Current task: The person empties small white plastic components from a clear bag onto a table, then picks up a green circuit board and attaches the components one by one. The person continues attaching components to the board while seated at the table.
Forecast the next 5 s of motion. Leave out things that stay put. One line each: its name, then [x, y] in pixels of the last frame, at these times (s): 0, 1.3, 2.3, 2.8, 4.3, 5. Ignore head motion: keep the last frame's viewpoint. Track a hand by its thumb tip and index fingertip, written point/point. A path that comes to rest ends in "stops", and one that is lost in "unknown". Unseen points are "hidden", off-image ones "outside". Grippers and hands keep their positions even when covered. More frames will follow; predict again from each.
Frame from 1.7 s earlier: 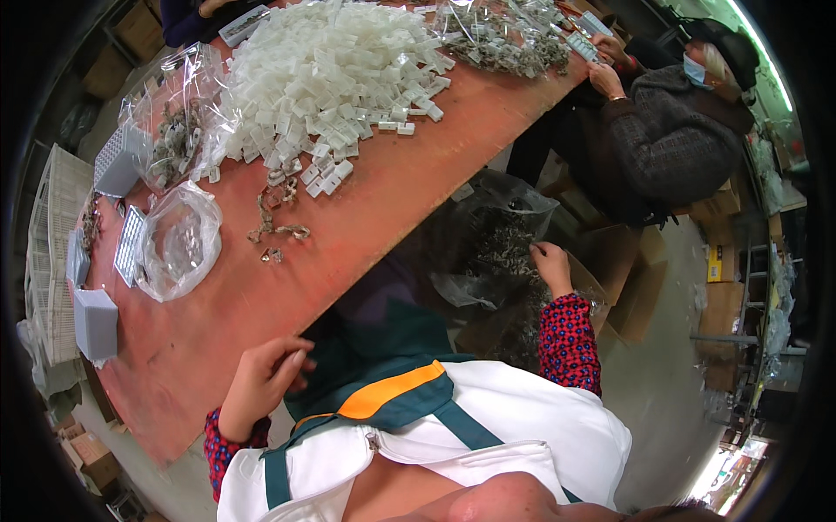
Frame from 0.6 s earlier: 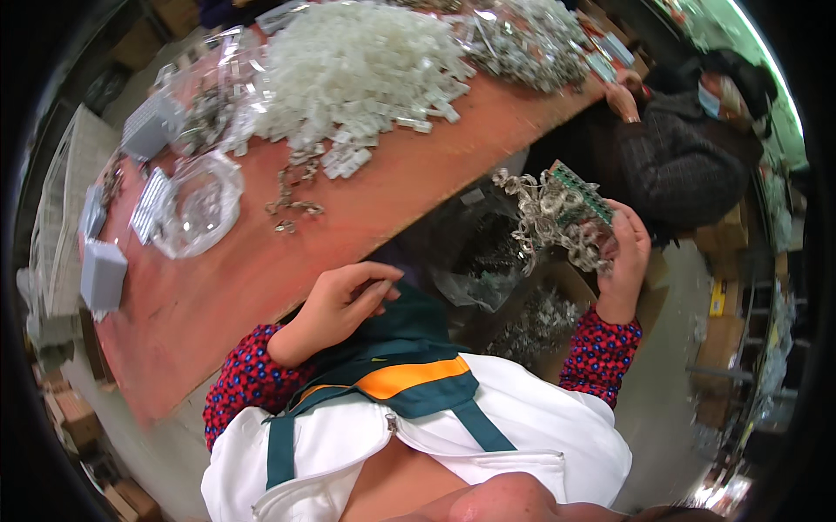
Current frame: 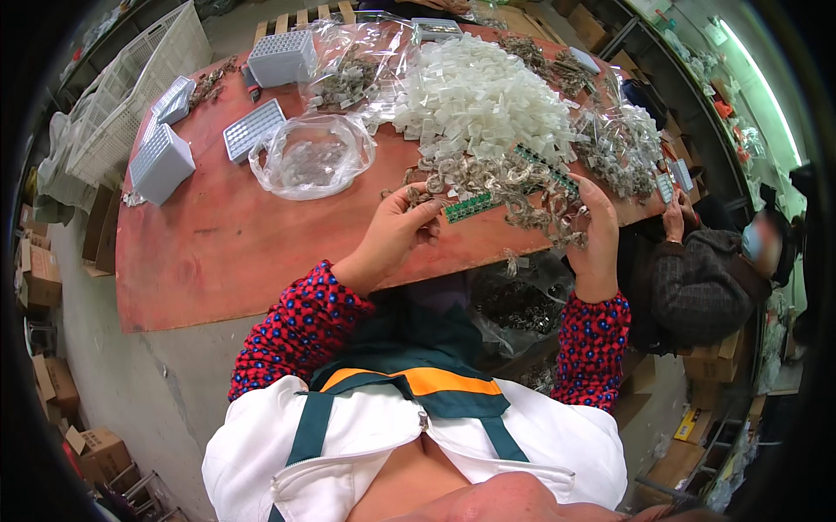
green circuit board strip with coiled wires: [470, 206] [482, 218] [456, 218] [434, 212] [411, 216] [441, 209]
green circuit board strip with coiled wires: [549, 171] [518, 213] [499, 211] hidden hidden hidden
left hand: [436, 205]/[446, 193] [386, 278]/[396, 273] [426, 214]/[435, 204] [406, 207]/[415, 202] [402, 217]/[406, 203] [277, 321]/[273, 313]
right hand: [586, 178]/[565, 171] [514, 282]/[511, 278] [522, 205]/[521, 199] [473, 210]/[464, 189] [417, 212]/[422, 209] [452, 195]/[454, 188]

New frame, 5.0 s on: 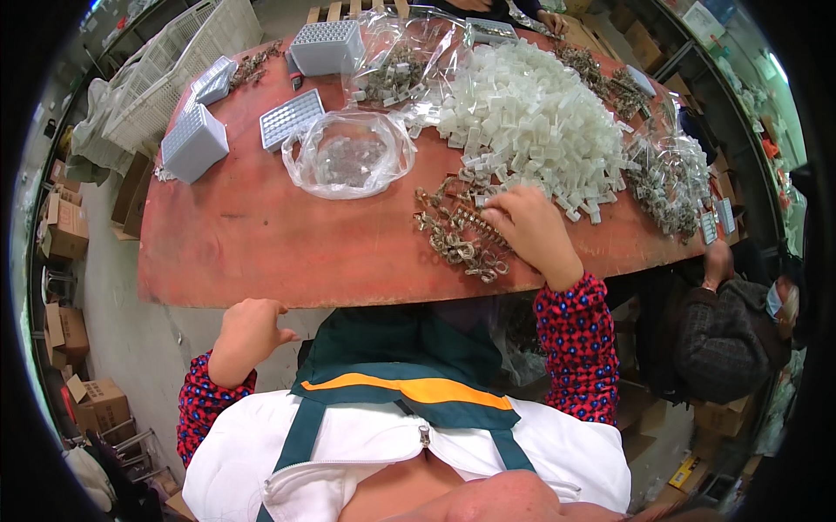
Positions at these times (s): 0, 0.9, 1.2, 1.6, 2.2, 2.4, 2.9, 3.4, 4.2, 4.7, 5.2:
green circuit board strip with coiled wires: [478, 224] [470, 224] [469, 222] [471, 227] [471, 228] [471, 231] [475, 227] [475, 228] [461, 229] [479, 220] [484, 223]
left hand: [293, 318]/[290, 309] [433, 214]/[444, 206] [431, 212]/[442, 202] [433, 218]/[441, 208] [433, 220]/[440, 209] [432, 221]/[441, 211] [429, 208]/[433, 196] [440, 217]/[444, 206] [453, 223]/[460, 215] [418, 194]/[417, 180] [458, 211]/[459, 209]
right hand: [492, 213]/[494, 205] [529, 229]/[524, 216] [511, 237]/[505, 223] [511, 244]/[503, 228] [512, 247]/[503, 225] [510, 242]/[504, 231] [515, 240]/[508, 230] [509, 243]/[504, 235] [478, 230]/[477, 222] [494, 208]/[496, 202] [513, 233]/[513, 226]

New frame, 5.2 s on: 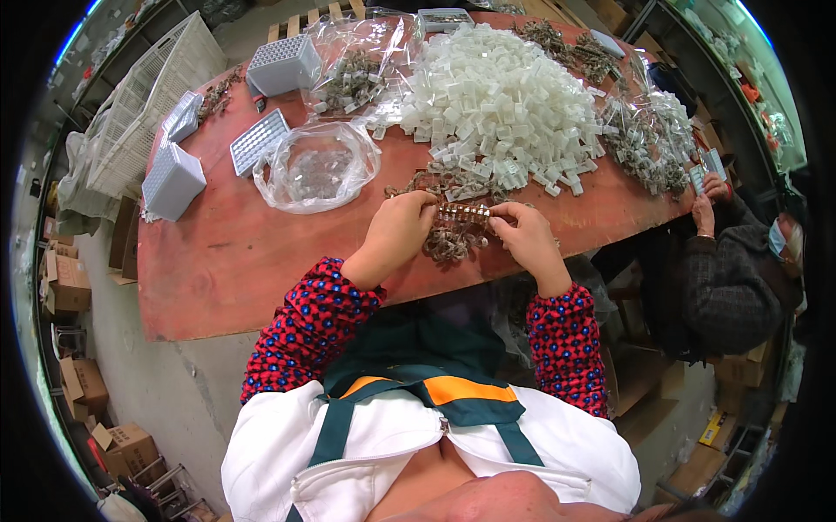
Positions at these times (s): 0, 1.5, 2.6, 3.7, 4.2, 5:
green circuit board strip with coiled wires: [464, 213] [474, 218] [457, 224] [487, 226] [481, 208] [475, 212]
left hand: [433, 205]/[434, 202] [445, 218]/[451, 206] [447, 224]/[451, 215] [465, 229]/[470, 219] [439, 197]/[438, 179] [450, 209]/[449, 192]
right hand: [494, 218]/[493, 211] [497, 218]/[490, 211] [467, 223]/[465, 219] [504, 227]/[500, 221] [494, 214]/[488, 205] [488, 217]/[484, 207]

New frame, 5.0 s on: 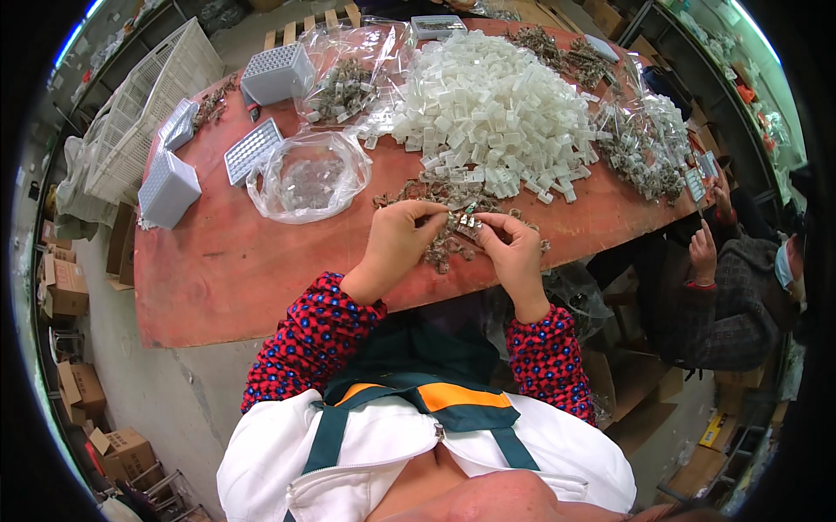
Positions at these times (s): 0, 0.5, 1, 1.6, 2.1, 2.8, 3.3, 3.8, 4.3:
green circuit board strip with coiled wires: [466, 221] [462, 225] [467, 218] [458, 221] [457, 229] [447, 249] hidden hidden hidden
green circuit board strip with coiled wires: hidden hidden hidden hidden hidden hidden [486, 241] [486, 241] [471, 229]
left hand: [441, 219]/[441, 201] [451, 225]/[454, 211] [449, 217]/[452, 201] [445, 221]/[442, 205] [448, 229]/[450, 217] [440, 250]/[443, 237] [399, 208]/[396, 195] [471, 257]/[465, 244] [450, 236]/[442, 213]
right hand: [480, 226]/[476, 216] [472, 225]/[467, 221] [476, 219]/[471, 209] [470, 222]/[466, 211] [464, 230]/[460, 219] [458, 251]/[454, 237] [490, 292]/[488, 284] [484, 280]/[487, 273] [482, 243]/[489, 223]

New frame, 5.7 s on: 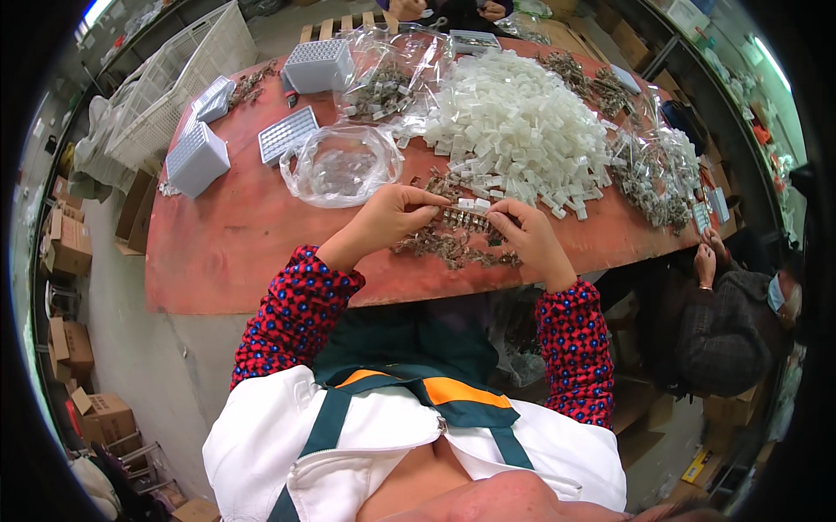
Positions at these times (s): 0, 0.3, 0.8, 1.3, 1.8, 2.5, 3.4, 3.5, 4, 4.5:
green circuit board strip with coiled wires: [468, 219] [459, 221] [462, 224] [457, 218] [453, 201] [450, 207] [448, 212] [448, 213] [451, 217] [453, 236]
left hand: [432, 213]/[444, 207] [436, 215]/[444, 203] [444, 216]/[449, 203] [451, 220]/[456, 206] [442, 203]/[444, 193] [443, 207]/[446, 200] [441, 211]/[442, 198] [442, 212]/[442, 200] [440, 220]/[444, 213] [440, 243]/[437, 242]
right hand: [491, 215]/[487, 217] [481, 223]/[473, 214] [481, 225]/[476, 221] [464, 213]/[462, 212] [458, 204]/[455, 201] [461, 210]/[458, 205] [454, 212]/[460, 214] [452, 214]/[460, 215] [459, 218]/[461, 215] [461, 240]/[468, 235]

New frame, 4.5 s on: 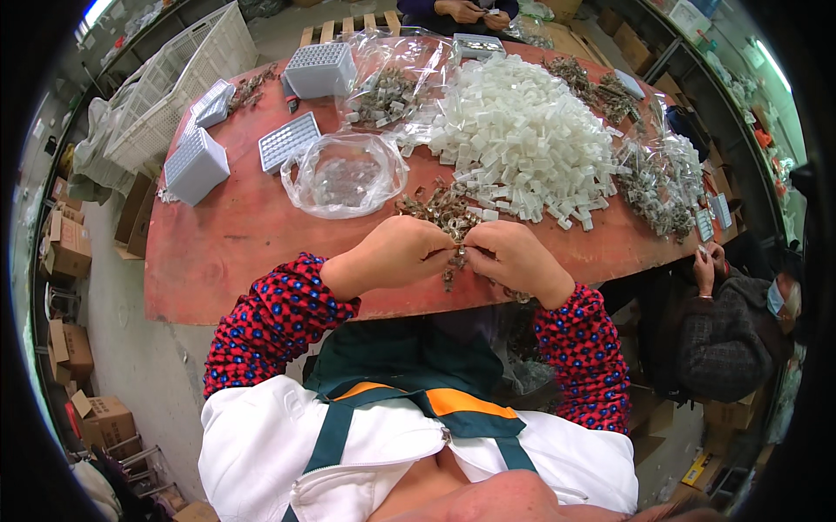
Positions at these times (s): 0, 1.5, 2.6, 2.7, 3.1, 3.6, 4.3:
left hand: [446, 257]/[443, 255] [363, 302]/[359, 297] [468, 231]/[482, 218] [464, 227]/[477, 215] [455, 219]/[465, 207] [445, 200]/[451, 178] [463, 227]/[474, 214]
right hand: [468, 253]/[474, 249] [520, 255]/[516, 237] [532, 236]/[530, 226] [532, 236]/[528, 225] [525, 241]/[518, 227] stops

